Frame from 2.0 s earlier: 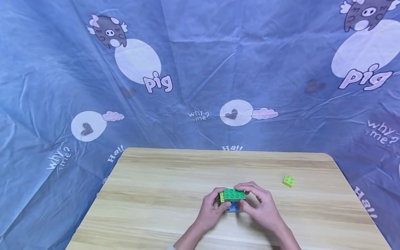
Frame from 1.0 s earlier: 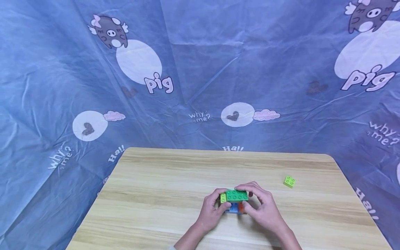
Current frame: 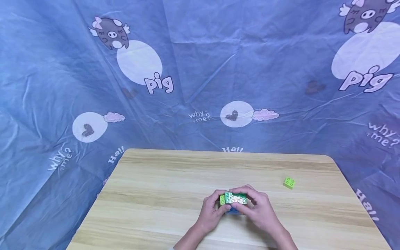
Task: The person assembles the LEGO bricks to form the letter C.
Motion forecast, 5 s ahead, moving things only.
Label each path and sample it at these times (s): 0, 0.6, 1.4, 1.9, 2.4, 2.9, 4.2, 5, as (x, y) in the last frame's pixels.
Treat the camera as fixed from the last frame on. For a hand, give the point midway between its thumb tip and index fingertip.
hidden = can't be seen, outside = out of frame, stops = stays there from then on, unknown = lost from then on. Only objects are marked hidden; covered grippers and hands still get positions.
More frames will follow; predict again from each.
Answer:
small lime green brick: (289, 183) (289, 183) (289, 183) (289, 183) (289, 185) (278, 187) (249, 203) (246, 204)
right hand: (237, 201) (237, 201) (277, 183) (310, 188) (295, 187) (284, 186) (248, 204) (242, 205)

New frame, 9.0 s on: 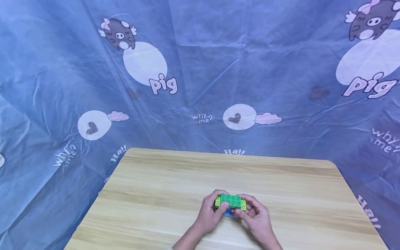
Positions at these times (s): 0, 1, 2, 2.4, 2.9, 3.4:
long dark green brick: (231, 201) (232, 201) (232, 201) (229, 197) (226, 184) (225, 182)
small lime green brick: (243, 205) (244, 203) (244, 205) (241, 201) (236, 190) (233, 188)
multicolored brick assembly: (227, 212) (228, 212) (229, 212) (226, 209) (223, 207) (221, 205)
left hand: (233, 202) (234, 202) (234, 203) (230, 197) (223, 187) (222, 188)
right hand: (242, 207) (244, 204) (252, 200) (252, 198) (244, 197) (235, 206)

